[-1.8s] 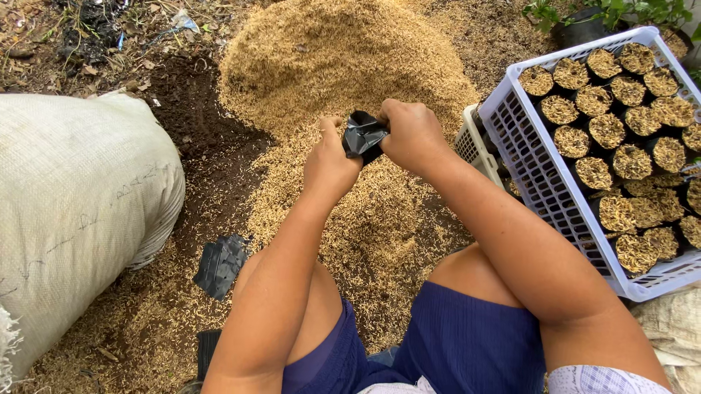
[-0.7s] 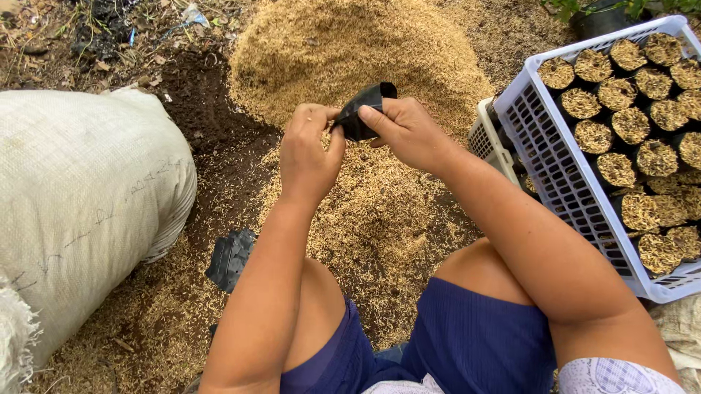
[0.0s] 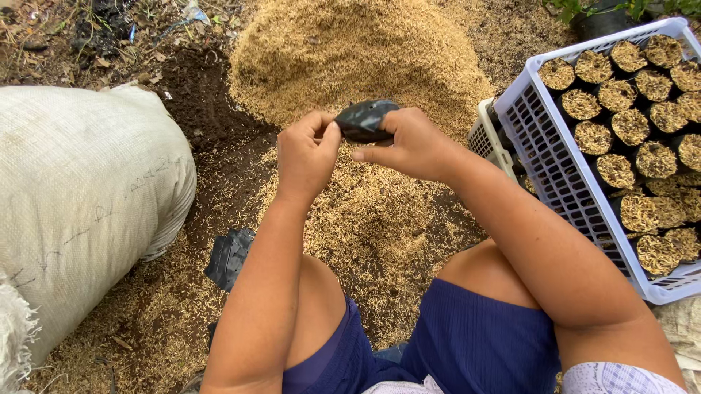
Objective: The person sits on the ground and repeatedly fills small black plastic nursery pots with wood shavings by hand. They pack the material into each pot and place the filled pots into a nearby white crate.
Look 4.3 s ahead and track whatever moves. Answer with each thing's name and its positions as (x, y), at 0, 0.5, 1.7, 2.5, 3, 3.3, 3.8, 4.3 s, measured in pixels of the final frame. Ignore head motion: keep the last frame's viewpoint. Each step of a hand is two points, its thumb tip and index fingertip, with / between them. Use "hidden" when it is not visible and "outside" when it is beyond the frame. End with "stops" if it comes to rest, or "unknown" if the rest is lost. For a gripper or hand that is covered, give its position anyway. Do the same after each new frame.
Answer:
small black plastic nursery pot: (366, 120) (362, 132) (360, 125) (279, 188) (256, 251) (285, 243) (305, 230) (316, 233)
left hand: (334, 124)/(341, 125) (338, 124)/(335, 109) (336, 125)/(333, 105) (263, 186)/(266, 178) (240, 253)/(242, 245) (275, 247)/(277, 236) (297, 235)/(299, 224) (301, 237)/(302, 232)
right hand: (355, 159)/(354, 140) (350, 180)/(362, 148) (361, 151)/(366, 142) (306, 215)/(297, 202) (313, 292)/(294, 272) (344, 224)/(330, 206) (323, 204)/(322, 198) (311, 211)/(306, 214)

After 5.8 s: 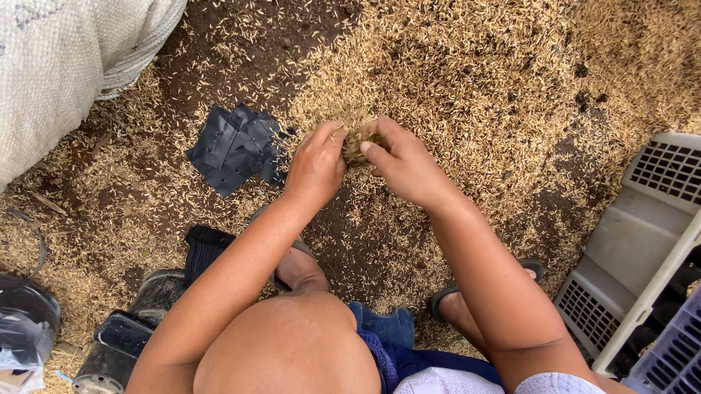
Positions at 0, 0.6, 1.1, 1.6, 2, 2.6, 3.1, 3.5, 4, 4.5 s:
small black plastic nursery pot: (353, 151) (346, 145) (346, 151) (345, 153) (343, 150) (354, 157) (344, 160) (345, 157) (348, 159) (342, 163)
left hand: (336, 155)/(343, 132) (332, 151)/(329, 132) (334, 150)/(327, 128) (331, 162)/(324, 126) (329, 159)/(324, 133) (357, 148)/(354, 146) (335, 149)/(327, 137) (345, 151)/(343, 139) (339, 142)/(334, 132) (341, 155)/(336, 138)
right hand: (365, 147)/(362, 144) (359, 154)/(364, 141) (394, 152)/(386, 130) (353, 146)/(353, 129) (363, 154)/(365, 139) (356, 168)/(356, 151) (347, 171)/(364, 152) (351, 169)/(354, 151) (348, 176)/(370, 155) (346, 176)/(351, 160)

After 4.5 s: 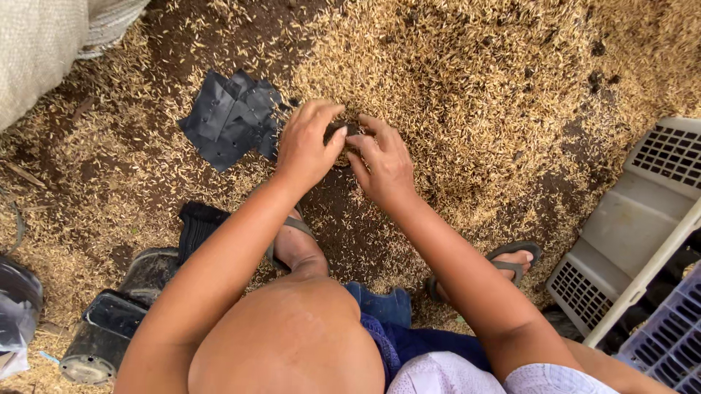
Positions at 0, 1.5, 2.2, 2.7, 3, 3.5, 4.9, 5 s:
small black plastic nursery pot: (344, 140) (342, 132) (348, 130) (343, 126) stops
left hand: (343, 132)/(338, 113) (332, 131)/(329, 103) (332, 117)/(333, 102) (328, 120)/(329, 110) (337, 116)/(332, 115) (327, 111)/(323, 106) (331, 141)/(324, 114) (330, 142)/(323, 115)
right hand: (348, 153)/(354, 137) (346, 148)/(345, 134) (357, 148)/(365, 125) (358, 131)/(360, 107) (342, 149)/(341, 121) (347, 147)/(371, 121) (346, 146)/(355, 116) (349, 140)/(354, 117)

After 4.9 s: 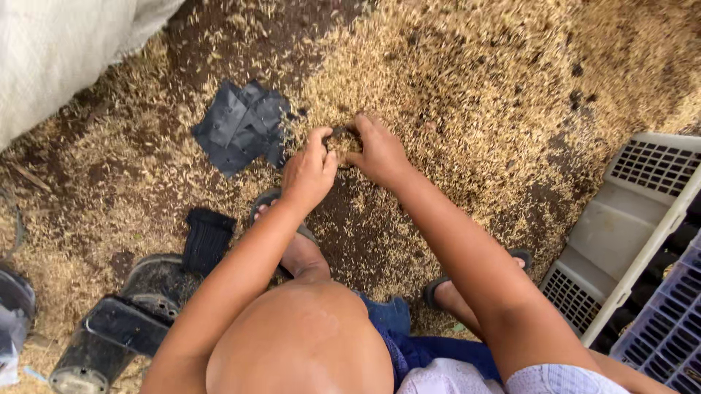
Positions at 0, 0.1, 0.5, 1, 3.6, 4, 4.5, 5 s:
small black plastic nursery pot: (343, 144) (343, 143) (337, 142) (336, 141) outside hidden hidden hidden
small black plastic nursery pot: hidden hidden hidden hidden hidden hidden (224, 121) (228, 105)
left hand: (332, 152)/(325, 127) (331, 153)/(325, 128) (335, 170)/(339, 158) (332, 169)/(338, 160) (312, 180)/(292, 140) (262, 207)/(229, 166) (238, 136)/(219, 120) (230, 113)/(202, 94)
right hand: (346, 158)/(354, 130) (349, 152)/(354, 131) (402, 129)/(399, 120) (344, 150)/(340, 141) outside outside (474, 305)/(484, 292) (647, 240)/(663, 214)

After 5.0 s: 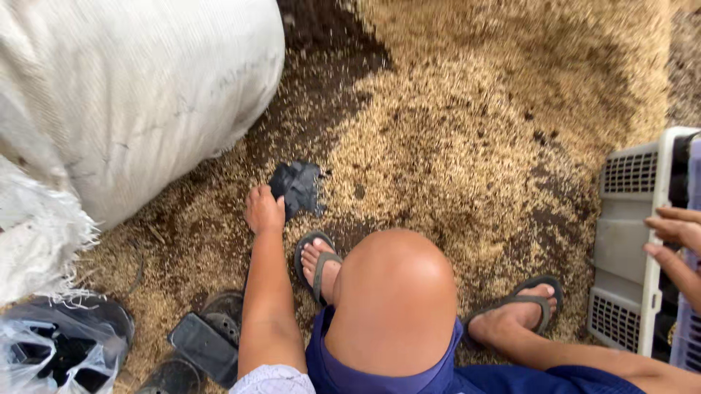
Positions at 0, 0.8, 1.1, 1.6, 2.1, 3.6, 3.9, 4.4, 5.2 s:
small black plastic nursery pot: (280, 186) (283, 189) (339, 161) (548, 206) (580, 186) (567, 182) (572, 173) (566, 174) (547, 163)
left hand: (281, 191)/(264, 180) (282, 192)/(274, 185) (328, 144)/(321, 147) (551, 186)/(564, 163) (584, 187)/(556, 185) (557, 190)/(561, 161) (553, 169)/(556, 156) (547, 173)/(562, 149) (523, 153)/(535, 125)
right hand: (644, 238)/(648, 212) (635, 250)/(636, 227) (591, 241)/(604, 230) (578, 226)/(605, 178) (601, 179)/(610, 173) (578, 197)/(590, 185) (587, 197)/(608, 187) (585, 183)/(597, 169) (567, 167)/(596, 136)

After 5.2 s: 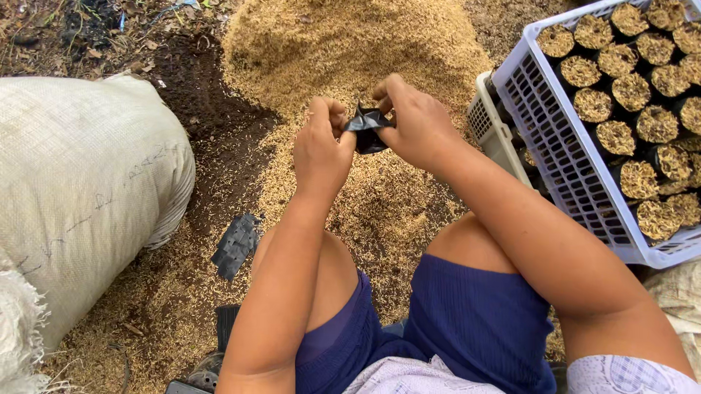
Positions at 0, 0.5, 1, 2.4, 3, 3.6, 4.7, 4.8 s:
small black plastic nursery pot: (367, 129) (364, 137) (364, 134) (368, 96) (370, 101) (376, 118) (371, 109) (371, 111)
left hand: (350, 130)/(339, 109) (340, 141)/(341, 110) (340, 135)/(345, 121) (354, 124)/(345, 98) (345, 115)/(335, 109) (333, 101)/(347, 112) (344, 115)/(332, 88) (344, 115)/(333, 89)
right hand: (383, 126)/(382, 99) (383, 123)/(372, 103) (387, 126)/(382, 109) (372, 126)/(375, 124) (372, 125)/(381, 133) (370, 151)/(382, 141) (360, 139)/(369, 120) (364, 149)/(375, 122)

